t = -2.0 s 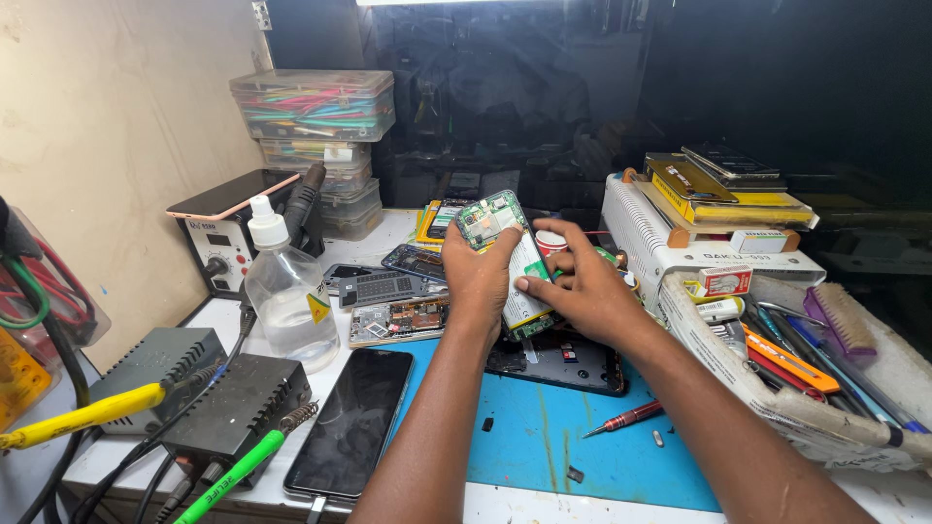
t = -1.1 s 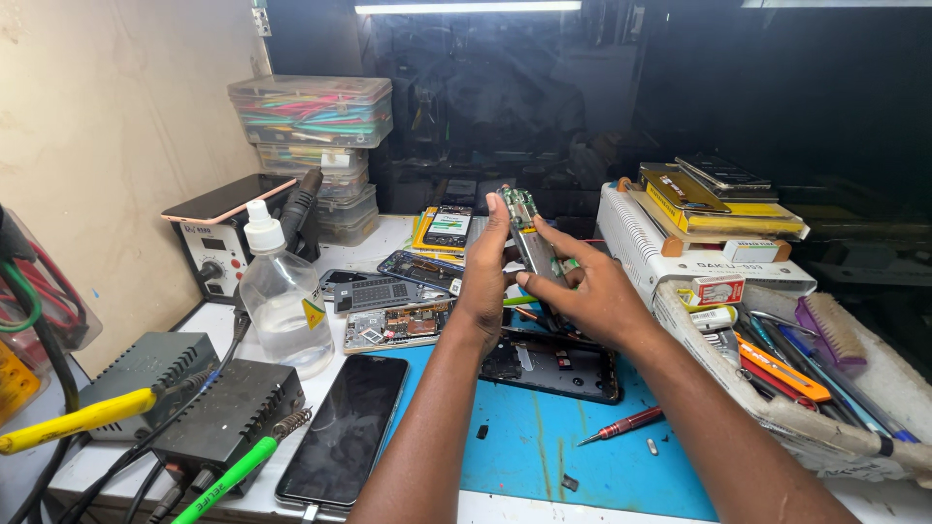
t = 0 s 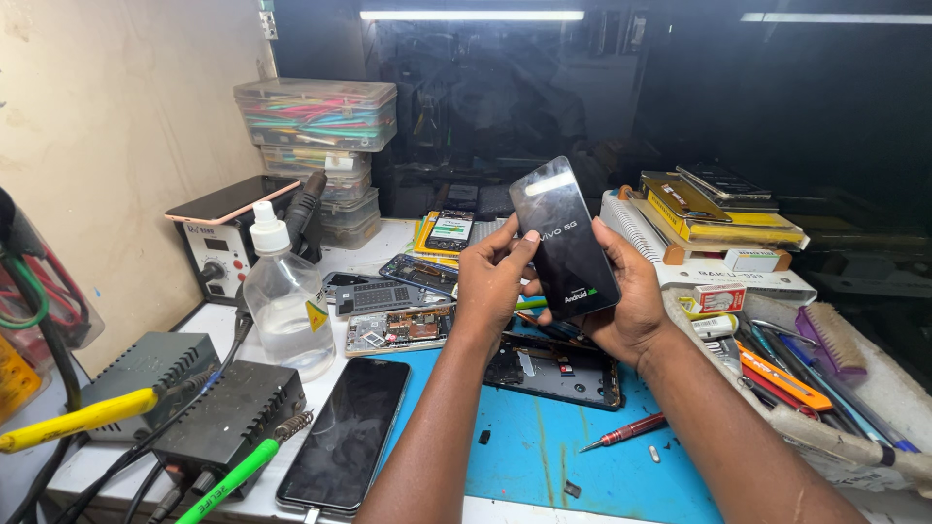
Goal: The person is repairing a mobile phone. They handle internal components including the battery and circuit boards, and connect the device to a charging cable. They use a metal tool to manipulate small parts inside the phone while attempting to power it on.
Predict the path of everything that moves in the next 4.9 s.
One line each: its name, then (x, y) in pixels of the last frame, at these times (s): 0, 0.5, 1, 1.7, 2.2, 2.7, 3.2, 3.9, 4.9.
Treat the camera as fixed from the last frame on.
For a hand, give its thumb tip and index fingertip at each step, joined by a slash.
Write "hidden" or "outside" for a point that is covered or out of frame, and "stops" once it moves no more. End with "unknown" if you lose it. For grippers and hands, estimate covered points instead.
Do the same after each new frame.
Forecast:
Vivo smartphone with back cover removed: (564, 240) (552, 243) (532, 246) (488, 253) (488, 266) (473, 270) (465, 273) (452, 274) (456, 272)
green and white toothbrush: hidden hidden hidden (640, 321) (640, 321) (640, 321) (582, 284) (536, 271) (528, 281)
left hand: (538, 235)/(531, 213) (533, 230)/(529, 205) (518, 214)/(540, 240) (442, 223)/(496, 227) (445, 237)/(507, 252) (442, 243)/(484, 241) (416, 246)/(459, 239) (412, 257)/(454, 244) (423, 250)/(444, 252)
right hand: (599, 217)/(540, 231) (583, 229)/(533, 237) (570, 221)/(527, 243) (505, 285)/(506, 257) (507, 285)/(504, 262) (493, 300)/(492, 290) (585, 293)/(586, 287) (546, 271)/(531, 268) (558, 284)/(527, 275)

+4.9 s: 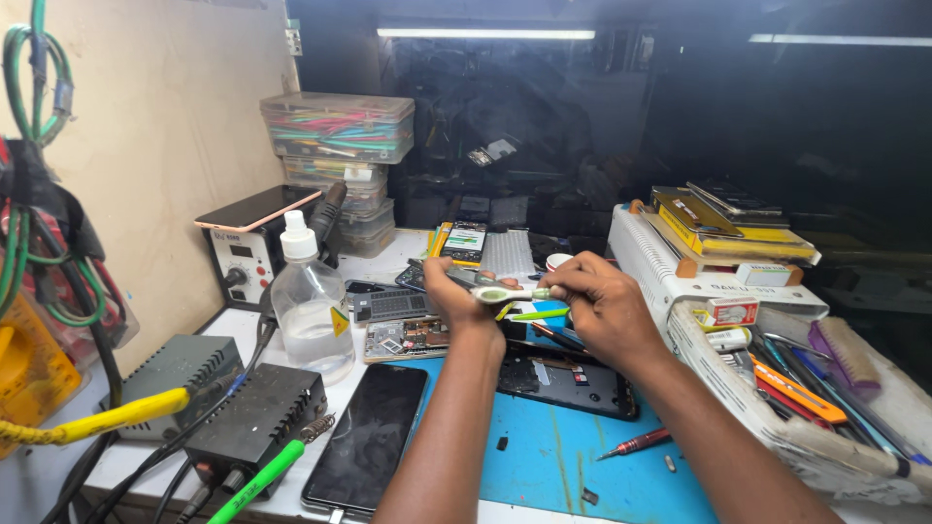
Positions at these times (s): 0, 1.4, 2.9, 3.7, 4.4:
Vivo smartphone with back cover removed: (475, 282) (476, 257) (514, 286) (520, 278) (518, 276)
green and white toothbrush: (548, 293) (561, 283) (607, 289) hidden hidden
left hand: (444, 260)/(463, 262) (490, 243)/(466, 223) (502, 226)/(530, 257) (469, 230)/(510, 235) (448, 236)/(494, 234)
right hand: (575, 296)/(545, 286) (577, 282)/(559, 276) (568, 282)/(575, 266) (554, 299)/(560, 286) (556, 300)/(562, 288)

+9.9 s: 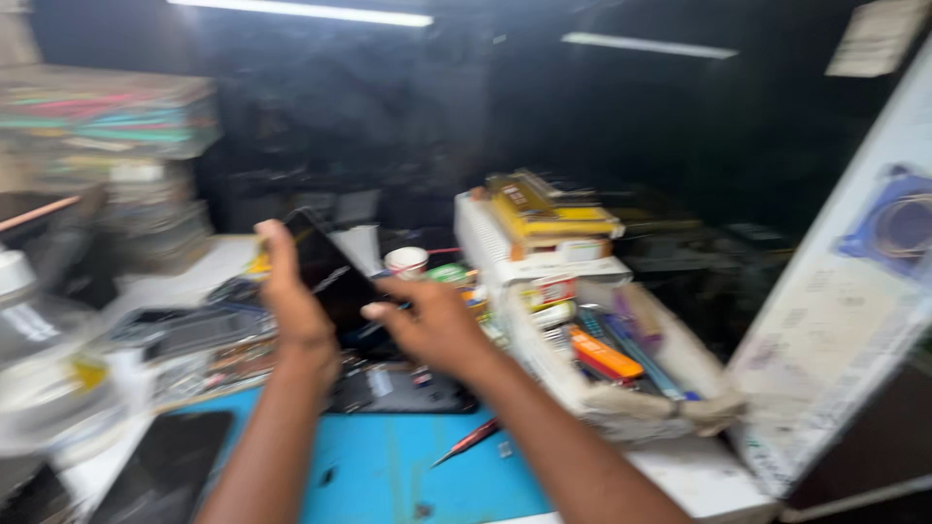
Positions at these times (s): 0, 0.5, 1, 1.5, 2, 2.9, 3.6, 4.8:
Vivo smartphone with back cover removed: (332, 279) (325, 287) (313, 285) (308, 292) (313, 283) (331, 258) (201, 287) (263, 230)
left hand: (264, 227)/(316, 233) (254, 233)/(310, 237) (238, 237)/(296, 250) (251, 244)/(310, 258) (220, 261)/(290, 242) (329, 243)/(347, 245) (219, 266)/(241, 263) (254, 234)/(291, 241)
right hand: (366, 311)/(379, 279) (364, 316)/(368, 294) (355, 323)/(352, 295) (340, 350)/(333, 309) (337, 348)/(338, 285) (354, 333)/(378, 242) (372, 302)/(393, 249) (377, 298)/(388, 262)

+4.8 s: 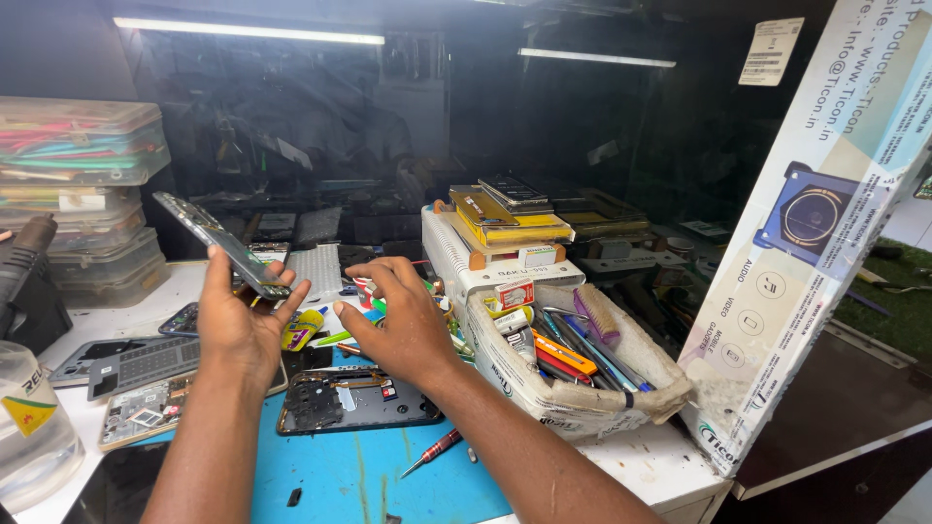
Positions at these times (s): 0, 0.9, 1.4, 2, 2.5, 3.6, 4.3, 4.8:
Vivo smartphone with back cover removed: (221, 245) (215, 251) (212, 251) (216, 248) (237, 242) (279, 254) (348, 259) (364, 275)
left hand: (211, 250)/(252, 255) (208, 258)/(228, 251) (207, 256)/(224, 250) (219, 258)/(229, 251) (223, 259)/(248, 248) (210, 249)/(304, 235) (334, 278)/(334, 257) (345, 285)/(348, 264)
right hand: (339, 309)/(350, 272) (341, 309)/(352, 274) (341, 310)/(350, 274) (344, 308)/(354, 274) (344, 305)/(352, 274) (340, 311)/(348, 279) (372, 295)/(375, 279) (382, 280)/(390, 251)

